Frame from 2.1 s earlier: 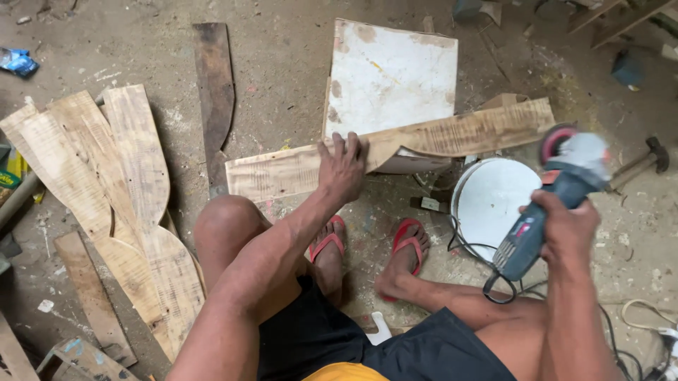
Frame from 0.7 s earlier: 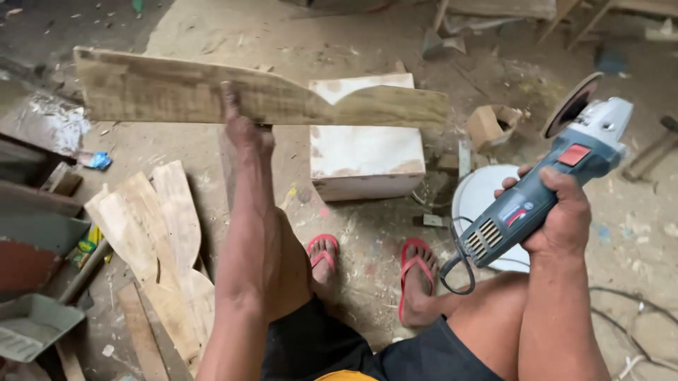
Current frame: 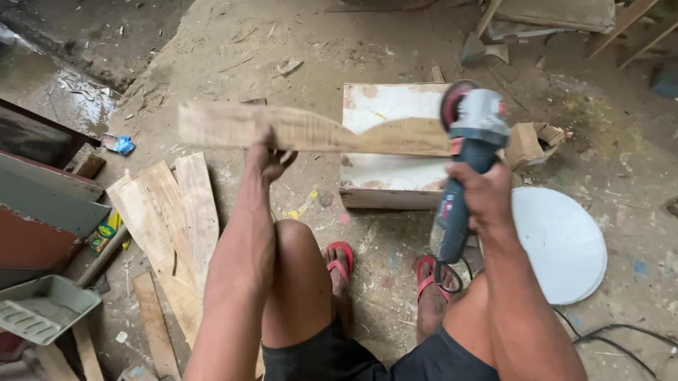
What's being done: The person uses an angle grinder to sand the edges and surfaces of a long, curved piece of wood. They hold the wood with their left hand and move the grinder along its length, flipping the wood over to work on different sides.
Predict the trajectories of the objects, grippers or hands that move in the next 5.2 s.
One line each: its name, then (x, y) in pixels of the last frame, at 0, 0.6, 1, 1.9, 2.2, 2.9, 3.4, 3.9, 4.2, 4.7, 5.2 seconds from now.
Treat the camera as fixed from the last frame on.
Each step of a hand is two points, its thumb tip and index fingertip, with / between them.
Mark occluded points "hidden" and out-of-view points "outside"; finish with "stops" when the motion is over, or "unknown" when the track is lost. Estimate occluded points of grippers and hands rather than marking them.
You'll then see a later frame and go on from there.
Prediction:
long curved light wooden board: (334, 139) (352, 162) (361, 159) (365, 160) (364, 160) (357, 160) (362, 163) (363, 160) (363, 160) (359, 159) (358, 157)
blue and silver angle grinder: (468, 169) (515, 187) (502, 195) (504, 185) (421, 170) (394, 172) (423, 167) (474, 158) (479, 159) (459, 160) (459, 162)
left hand: (267, 124)/(274, 128) (311, 176)/(299, 139) (304, 152)/(306, 142) (316, 157)/(322, 140) (323, 148)/(324, 143) (318, 148)/(324, 143) (314, 152)/(325, 147) (311, 155)/(324, 146) (321, 157)/(324, 147) stops
right hand: (448, 165)/(463, 162) (505, 187)/(511, 181) (492, 193)/(495, 191) (480, 190)/(498, 170) (407, 193)/(432, 171) (388, 191)/(404, 168) (411, 177)/(431, 164) (461, 158)/(466, 155) (466, 162)/(470, 157) (447, 164)/(445, 157) (445, 169)/(452, 162)

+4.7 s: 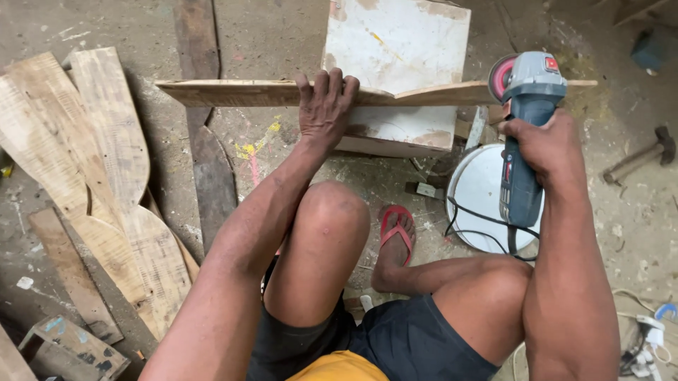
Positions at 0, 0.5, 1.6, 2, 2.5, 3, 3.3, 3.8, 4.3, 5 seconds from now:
long curved light wooden board: (387, 99) (386, 97) (393, 104) (395, 103) (396, 102) (398, 103) (401, 103) (401, 102) (393, 106) (387, 106)
blue and silver angle grinder: (527, 127) (522, 127) (514, 132) (521, 136) (526, 137) (588, 142) (623, 136) (641, 140) (572, 146) (608, 143)
left hand: (336, 91)/(343, 80) (338, 90)/(344, 77) (345, 96)/(349, 92) (354, 96)/(350, 91) (355, 98)/(350, 92) (344, 98)/(355, 92) (350, 93)/(357, 93) (347, 95)/(355, 94) (344, 100)/(349, 97) (339, 105)/(344, 96)
right hand: (510, 130)/(508, 120) (503, 134)/(511, 125) (491, 139)/(514, 134) (496, 143)/(520, 139) (496, 145)/(519, 143) (569, 143)/(583, 133) (605, 135)/(613, 135) (624, 137)/(632, 129) (540, 145)/(561, 147) (591, 140)/(600, 142)

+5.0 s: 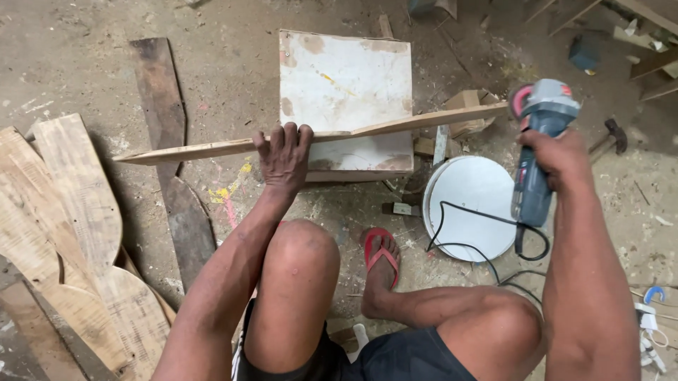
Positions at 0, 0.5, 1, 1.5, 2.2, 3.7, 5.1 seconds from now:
long curved light wooden board: (341, 134) (348, 132) (346, 135) (345, 133) (346, 132) (346, 149) (354, 139)
blue and silver angle grinder: (540, 143) (556, 186) (490, 155) (466, 152) (466, 146) (400, 162) (432, 142)
left hand: (296, 139)/(300, 130) (292, 123)/(308, 105) (301, 131)/(300, 124) (303, 131)/(305, 132) (301, 131)/(305, 130) (299, 219)/(312, 180) (297, 221)/(311, 182)
right hand: (525, 142)/(534, 142) (555, 175)/(560, 176) (471, 164)/(476, 161) (437, 161)/(460, 151) (441, 153)/(461, 146) (386, 184)/(413, 158) (411, 163)/(439, 140)

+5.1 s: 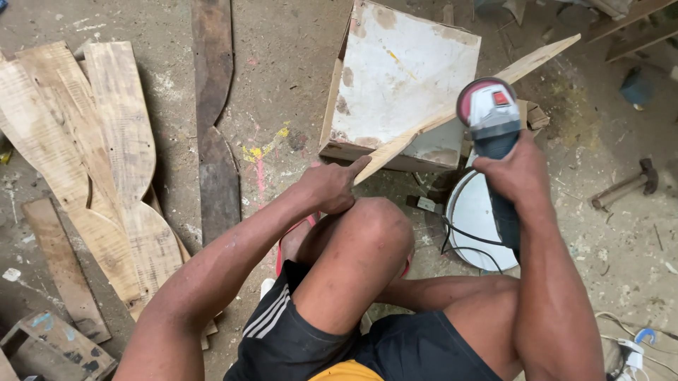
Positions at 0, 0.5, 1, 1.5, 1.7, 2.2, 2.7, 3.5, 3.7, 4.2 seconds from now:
long curved light wooden board: (424, 127) (426, 129) (428, 135) (431, 142) (435, 142) (446, 137) (444, 139) (440, 140) (435, 140) (407, 129)
blue and silver angle grinder: (498, 148) (491, 154) (466, 162) (470, 164) (473, 164) (481, 159) (549, 143) (537, 135) (566, 134) (480, 173)
left hand: (347, 196)/(366, 161) (344, 196)/(369, 162) (349, 197)/(377, 163) (355, 199)/(382, 166) (357, 198)/(385, 166) (361, 200)/(390, 167) (359, 202)/(388, 166) (359, 205)/(387, 170) (357, 205)/(375, 168) (343, 205)/(349, 155)
right hand: (472, 164)/(504, 148) (468, 168)/(500, 152) (456, 185)/(483, 163) (464, 189)/(490, 169) (467, 187)/(494, 168) (471, 184)/(498, 165) (530, 154)/(548, 133) (523, 153)/(536, 135) (545, 144)/(561, 135) (457, 181)/(491, 167)

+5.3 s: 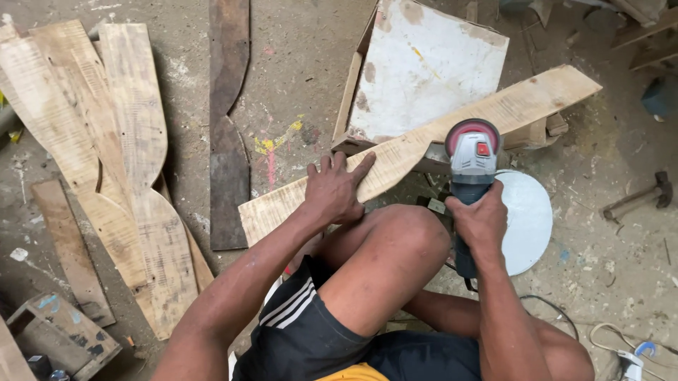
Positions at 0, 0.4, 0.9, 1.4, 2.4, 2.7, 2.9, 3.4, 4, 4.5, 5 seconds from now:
long curved light wooden board: (426, 134) (429, 135) (431, 137) (427, 142) (424, 133) (420, 139) (416, 143) (413, 146) (405, 140) (401, 138) (407, 143)
blue and silver angle grinder: (470, 188) (519, 187) (586, 173) (634, 157) (519, 184) (475, 182) (467, 183) (577, 184) (482, 164) (458, 164) (531, 166)
left hand: (355, 202)/(370, 156) (355, 203)/(368, 159) (348, 203)/(372, 156) (351, 196)/(371, 159) (354, 207)/(365, 159) (357, 203)/(370, 158) (358, 206)/(370, 157) (342, 211)/(361, 165) (328, 121)/(349, 103) (325, 126)/(344, 104) (316, 131)/(345, 108)
right hand: (451, 201)/(484, 184) (496, 192)/(523, 182) (571, 175)/(579, 163) (622, 151)/(629, 146) (497, 186)/(513, 179) (446, 190)/(468, 178) (441, 191)/(462, 180) (564, 177)/(575, 166) (464, 179)/(491, 159) (441, 183)/(469, 167) (509, 171)/(524, 164)

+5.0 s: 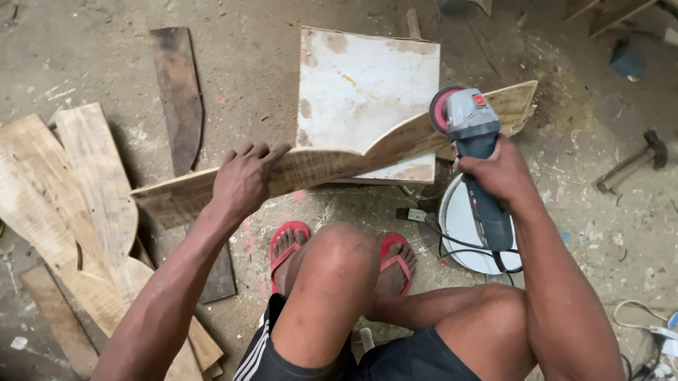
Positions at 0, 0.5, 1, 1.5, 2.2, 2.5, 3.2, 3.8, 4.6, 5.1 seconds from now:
long curved light wooden board: (355, 164) (364, 166) (361, 162) (387, 152) (382, 172) (405, 144) (425, 131) (406, 136) (412, 127) (406, 130)
blue and silver angle grinder: (479, 159) (567, 136) (568, 216) (558, 285) (547, 247) (488, 224) (412, 193) (504, 166) (499, 159) (578, 124)
left hand: (263, 176)/(285, 147) (270, 171)/(289, 143) (284, 162)/(285, 155) (337, 171)/(353, 145) (302, 195)/(301, 189) (314, 187)/(312, 174) (313, 173)/(313, 161) (307, 180)/(313, 165) (309, 179)/(308, 168) (306, 168)/(300, 173)
right hand: (458, 169)/(473, 157) (553, 133)/(561, 129) (585, 183)/(572, 181) (598, 260)/(574, 239) (543, 237)/(541, 227) (464, 217)/(477, 213) (390, 205)/(410, 189) (477, 157)/(487, 156) (476, 162)/(489, 154) (562, 124)/(565, 116)

